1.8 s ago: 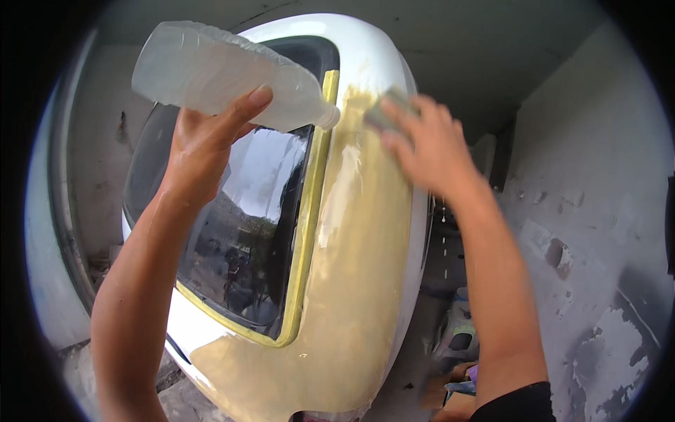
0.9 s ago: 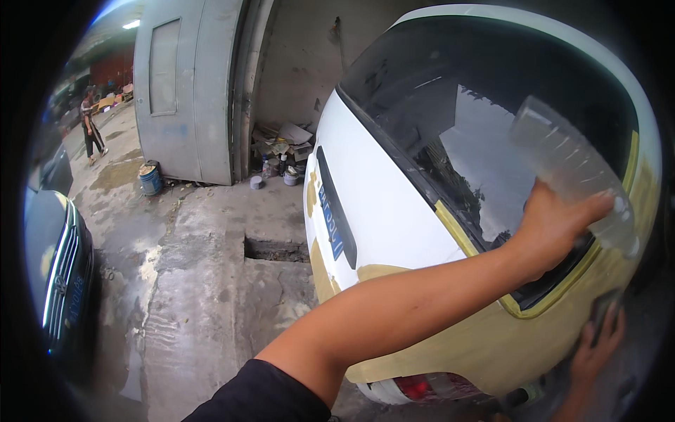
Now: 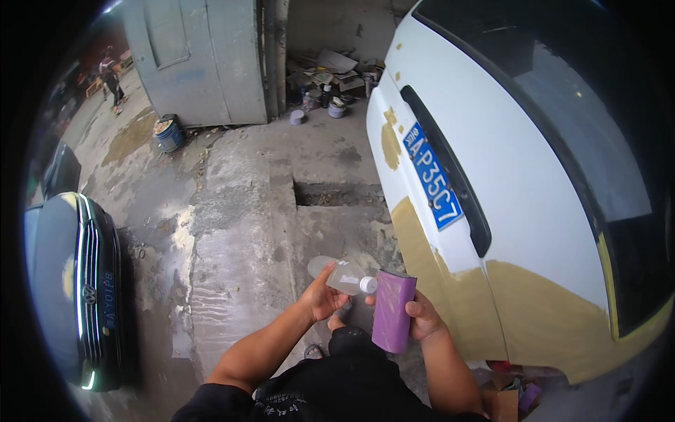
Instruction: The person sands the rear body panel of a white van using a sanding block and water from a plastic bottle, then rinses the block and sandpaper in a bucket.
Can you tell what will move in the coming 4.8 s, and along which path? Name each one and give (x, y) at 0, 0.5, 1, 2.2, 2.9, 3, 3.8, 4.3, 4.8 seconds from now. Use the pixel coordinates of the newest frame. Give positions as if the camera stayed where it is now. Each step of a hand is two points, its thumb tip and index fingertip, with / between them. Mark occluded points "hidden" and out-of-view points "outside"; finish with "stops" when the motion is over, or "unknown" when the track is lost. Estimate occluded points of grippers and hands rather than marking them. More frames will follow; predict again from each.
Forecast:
clear plastic water bottle: (342, 275) (349, 202) hidden hidden (365, 80) (365, 79) (353, 81) stops
sanding block with purple sandpaper: (393, 311) (337, 182) (357, 161) (365, 89) (370, 78) (369, 75) (357, 74) stops
left hand: (329, 260)/(348, 274) (300, 190)/(315, 212) (280, 210)/(279, 218) (298, 101)/(288, 110) (309, 64)/(309, 67) (310, 63)/(309, 65) (329, 77)/(325, 76) stops
right hand: (409, 305)/(381, 283) (337, 166)/(322, 172) (352, 150)/(354, 158) (367, 84)/(366, 90) (372, 74)/(373, 81) (371, 72)/(373, 80) (358, 72)/(361, 81) stops

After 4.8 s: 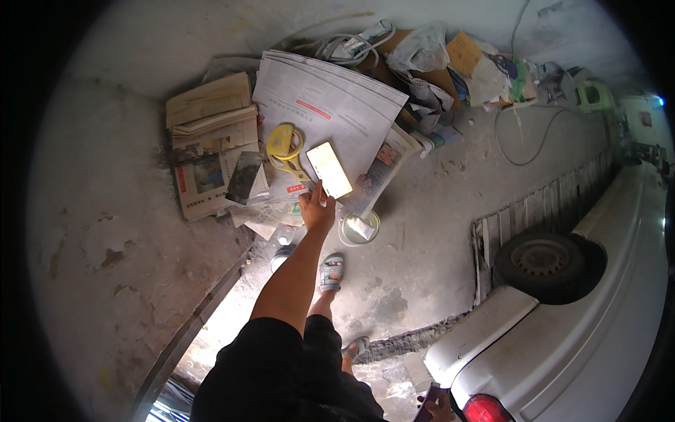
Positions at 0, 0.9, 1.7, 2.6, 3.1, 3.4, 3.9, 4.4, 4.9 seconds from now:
clear plastic water bottle: (419, 373) (412, 402) outside outside outside outside outside outside outside
sanding block with purple sandpaper: (429, 404) outside outside outside outside outside outside outside outside
left hand: (330, 199)/(320, 181) (355, 303)/(351, 298) outside outside outside outside outside outside outside
right hand: (425, 404)/(433, 391) outside/(419, 409) outside outside outside outside outside outside outside

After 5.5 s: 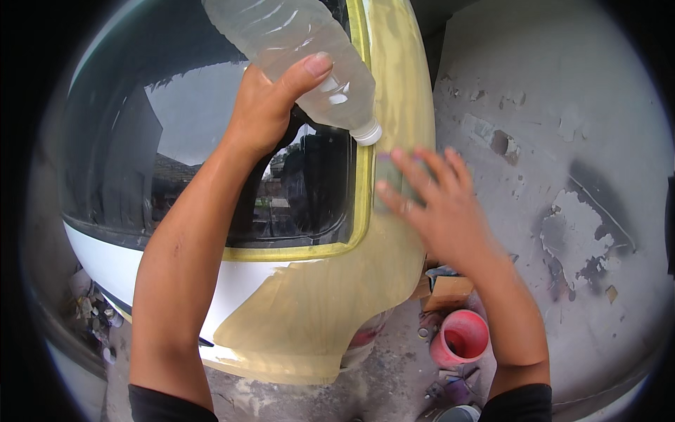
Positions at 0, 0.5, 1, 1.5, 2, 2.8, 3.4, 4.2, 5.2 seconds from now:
clear plastic water bottle: (297, 53) (285, 47) (294, 47) (287, 49) (288, 49) (296, 58) (284, 56) (284, 57) (285, 42)
sanding block with purple sandpaper: (401, 181) (393, 174) (400, 202) (398, 148) (402, 143) (406, 166) (404, 174) (393, 232) (420, 153)
left hand: (320, 60)/(328, 50) (305, 50)/(318, 44) (313, 50)/(323, 40) (312, 42)/(317, 25) (316, 43)/(316, 24) (315, 62)/(317, 38) (304, 64)/(320, 51) (303, 65)/(319, 51) (316, 62)/(321, 50)
right hand: (419, 203)/(388, 181) (402, 213)/(380, 189) (409, 230)/(391, 207) (418, 177)/(388, 157) (417, 173)/(387, 154) (418, 193)/(389, 170) (404, 203)/(395, 169) (376, 232)/(394, 196) (396, 184)/(416, 149)

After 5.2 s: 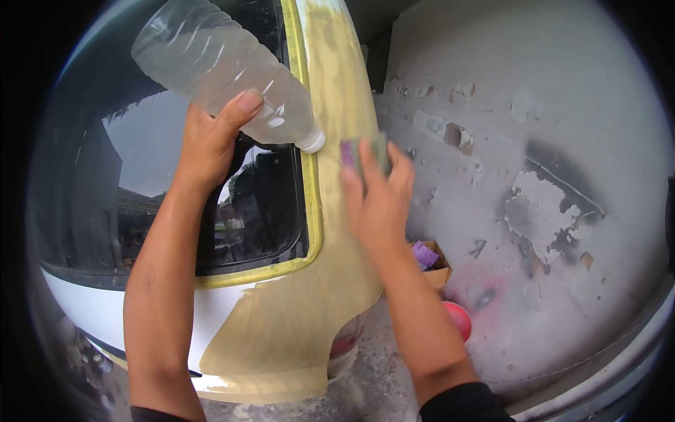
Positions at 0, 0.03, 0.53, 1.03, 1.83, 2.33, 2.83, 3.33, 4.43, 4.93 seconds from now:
clear plastic water bottle: (226, 74) (225, 76) (232, 75) (233, 72) (216, 40) (228, 56) (226, 65) (227, 67) (217, 66) (209, 74)
sanding block with purple sandpaper: (365, 161) (368, 146) (382, 128) (361, 110) (357, 155) (365, 144) (367, 129) (357, 128) (353, 75) (358, 104)
left hand: (255, 91)/(260, 76) (254, 92)/(260, 77) (254, 91)/(260, 74) (254, 85)/(257, 71) (265, 63)/(256, 51) (258, 69)/(243, 51) (245, 71)/(235, 57) (244, 72)/(234, 59) (230, 62)/(221, 57) (219, 66)/(215, 66)
right hand: (346, 194)/(361, 158) (350, 174)/(366, 139) (363, 151)/(380, 119) (342, 134)/(356, 102) (342, 166)/(353, 131) (350, 153)/(361, 125) (353, 140)/(361, 112) (345, 136)/(351, 109) (346, 80)/(349, 61) (352, 110)/(357, 85)

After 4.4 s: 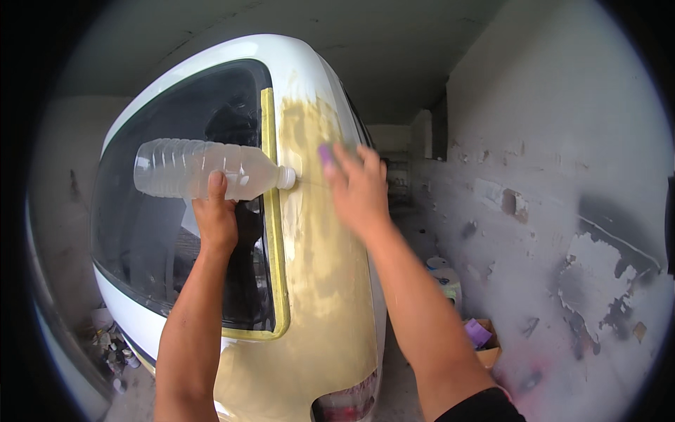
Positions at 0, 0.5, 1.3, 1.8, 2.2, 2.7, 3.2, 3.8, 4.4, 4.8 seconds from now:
clear plastic water bottle: (211, 171) (208, 176) (207, 181) (214, 173) (212, 196) (209, 216) (210, 220) (204, 222) (209, 232) (214, 240)
sanding block with purple sandpaper: (340, 164) (347, 193) (342, 136) (352, 149) (360, 235) (365, 274) (354, 285) (344, 212) (360, 195) (364, 211)
left hand: (214, 171)/(219, 159) (207, 174)/(218, 166) (203, 183)/(211, 169) (211, 176)/(218, 165) (222, 211)/(223, 191) (234, 242)/(226, 213) (235, 250)/(226, 220) (237, 254)/(231, 225) (242, 265)/(234, 234) (251, 274)/(240, 239)
right hand: (330, 171)/(336, 149) (339, 201)/(345, 173) (336, 150)/(340, 127) (343, 164)/(350, 141) (350, 245)/(357, 216) (358, 282)/(365, 255) (346, 296)/(349, 269) (337, 234)/(342, 203) (349, 219)/(356, 190) (356, 220)/(363, 192)

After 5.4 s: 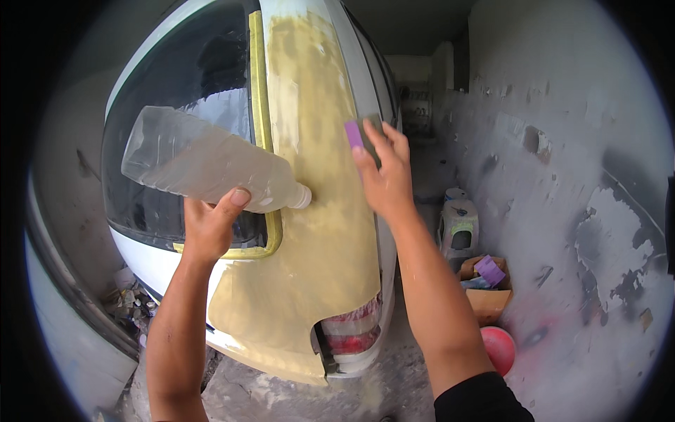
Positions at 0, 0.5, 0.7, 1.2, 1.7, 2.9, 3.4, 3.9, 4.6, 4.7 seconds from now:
clear plastic water bottle: (213, 161) (220, 165) (218, 170) (223, 174) (221, 172) (223, 199) (232, 206) (233, 213) stops
sanding block with purple sandpaper: (364, 140) (365, 155) (374, 269) (374, 270) (375, 245) (370, 273) (355, 309) (373, 288) (366, 307) (381, 290)
left hand: (244, 195)/(235, 163) (249, 197)/(231, 165) (251, 205)/(230, 166) (254, 208)/(231, 168) (251, 201)/(231, 167) (247, 235)/(232, 194) (246, 239)/(238, 203) (242, 244)/(241, 205) stops
right hand: (356, 167)/(363, 137) (356, 186)/(362, 156) (363, 279)/(368, 255) (361, 277)/(365, 253) (365, 255)/(373, 229) (359, 287)/(368, 265) (344, 316)/(358, 296) (365, 290)/(382, 273) (366, 298)/(385, 282) (370, 290)/(390, 274)

